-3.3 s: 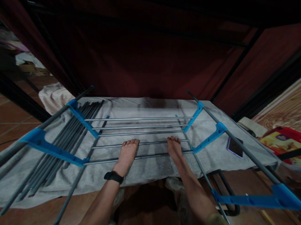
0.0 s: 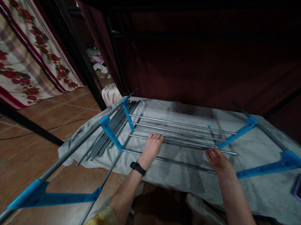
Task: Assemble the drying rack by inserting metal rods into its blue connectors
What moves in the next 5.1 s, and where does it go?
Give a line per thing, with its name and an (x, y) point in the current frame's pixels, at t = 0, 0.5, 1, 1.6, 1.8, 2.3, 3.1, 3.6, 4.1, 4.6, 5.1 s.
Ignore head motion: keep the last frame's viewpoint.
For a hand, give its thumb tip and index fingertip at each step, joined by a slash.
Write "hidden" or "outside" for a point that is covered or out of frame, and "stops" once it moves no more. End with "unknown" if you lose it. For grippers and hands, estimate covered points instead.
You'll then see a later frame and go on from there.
gray metal rod: (173, 143) (177, 144) (176, 142) (172, 142) (171, 143) (169, 141) (167, 140) (168, 140) (169, 142) (169, 142) (168, 138)
left hand: (161, 141)/(163, 142) (146, 139)/(149, 138) (140, 134)/(136, 130) (135, 133)/(134, 132) (132, 134)/(134, 132) (135, 135)/(136, 133) (135, 134)/(135, 133) (137, 133)/(138, 132) (130, 132)/(134, 129) (131, 132)/(134, 130) (144, 128)/(144, 130)
right hand: (214, 148)/(215, 149) (216, 150)/(218, 149) (215, 149)/(216, 149) (218, 151)/(218, 149) (220, 153)/(220, 151) (218, 148)/(219, 148) (220, 148)/(221, 149) (218, 152)/(220, 151) (222, 156)/(223, 154) (220, 155)/(221, 153) (219, 154)/(221, 153)

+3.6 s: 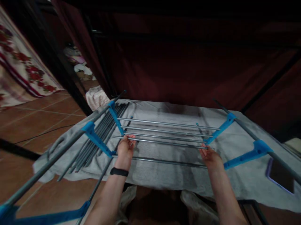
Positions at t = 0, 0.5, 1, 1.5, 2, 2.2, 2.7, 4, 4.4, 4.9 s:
gray metal rod: (159, 142) (160, 143) (160, 143) (159, 140) (156, 135) (149, 130) (143, 119) (152, 142) (159, 142) (161, 145)
left hand: (126, 138)/(128, 137) (119, 137)/(123, 134) (120, 137)/(123, 135) (134, 132)/(134, 133) (150, 132)/(149, 131) (156, 133)/(155, 130) (152, 131)/(152, 120) (144, 143)/(149, 140) (137, 142)/(142, 141) (128, 144)/(130, 142)
right hand: (206, 148)/(207, 146) (209, 151)/(210, 149) (207, 151)/(208, 148) (207, 150)/(208, 149) (201, 150)/(201, 147) (191, 148)/(192, 146) (177, 150)/(176, 149) (194, 144)/(196, 144) (199, 144)/(201, 145) (200, 147)/(202, 146)

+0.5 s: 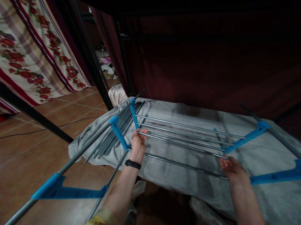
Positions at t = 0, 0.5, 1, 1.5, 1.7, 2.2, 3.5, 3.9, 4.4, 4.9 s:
gray metal rod: (174, 143) (174, 143) (173, 140) (171, 135) (164, 129) (163, 117) (166, 141) (173, 142) (175, 145) (178, 142)
left hand: (136, 132)/(140, 129) (137, 132)/(140, 130) (150, 129)/(150, 130) (167, 130)/(165, 129) (173, 132)/(171, 129) (172, 129)/(171, 119) (158, 140)/(163, 138) (152, 139)/(156, 139) (143, 139)/(145, 138) (143, 134)/(140, 130)
right hand: (229, 160)/(230, 158) (227, 160)/(228, 157) (226, 158)/(228, 157) (218, 157)/(219, 155) (207, 154)/(209, 151) (192, 153)/(190, 152) (211, 149)/(214, 150) (217, 150)/(220, 152) (217, 154)/(221, 153) (222, 155)/(224, 154)

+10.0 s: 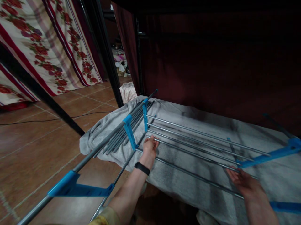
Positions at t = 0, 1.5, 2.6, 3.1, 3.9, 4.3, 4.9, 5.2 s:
gray metal rod: (186, 152) (187, 153) (188, 152) (187, 152) (188, 153) (190, 152) (184, 143) (181, 140)
left hand: (153, 136)/(152, 139) (155, 140)/(153, 139) (157, 140)/(156, 139) (160, 140)/(157, 141) (165, 143)/(163, 143) (168, 142)/(166, 142) (182, 139)/(179, 137) (190, 143)/(188, 138)
right hand: (236, 172)/(238, 168) (233, 171)/(234, 168) (234, 170)/(236, 169) (232, 170)/(235, 169) (234, 171)/(237, 169) (237, 172)/(240, 171) (233, 174)/(237, 171) (222, 167)/(224, 165)

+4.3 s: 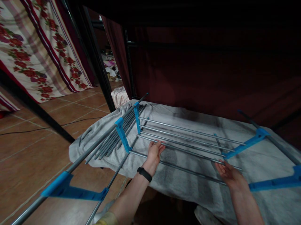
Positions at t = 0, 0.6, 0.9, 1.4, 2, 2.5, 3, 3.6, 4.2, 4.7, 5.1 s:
gray metal rod: (181, 149) (175, 141) (172, 139) (157, 123) (181, 141) (180, 150) (179, 153) stops
left hand: (160, 142)/(158, 142) (171, 137)/(169, 136) (178, 140)/(177, 136) (161, 125)/(160, 114) (182, 145)/(190, 140) (179, 153)/(186, 151) (167, 151)/(170, 152) (168, 152)/(170, 152) (168, 152)/(171, 151) (168, 153)/(171, 152) (165, 152)/(168, 153)
right hand: (223, 164)/(225, 163) (220, 166)/(223, 163) (210, 161)/(212, 158) (202, 159)/(203, 156) (207, 162)/(207, 155) (208, 156)/(208, 154) (218, 163)/(219, 161) stops

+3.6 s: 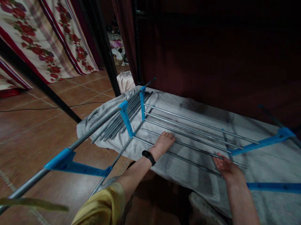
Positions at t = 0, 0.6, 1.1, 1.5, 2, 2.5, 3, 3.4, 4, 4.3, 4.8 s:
left hand: (171, 141)/(173, 141) (171, 141)/(174, 141) (171, 142)/(174, 142) (168, 141)/(171, 142) (165, 140)/(169, 140) (156, 134)/(159, 134) (148, 131)/(149, 129) (148, 125)/(145, 121) (152, 131)/(151, 128) (152, 131)/(150, 129) (155, 131)/(153, 130)

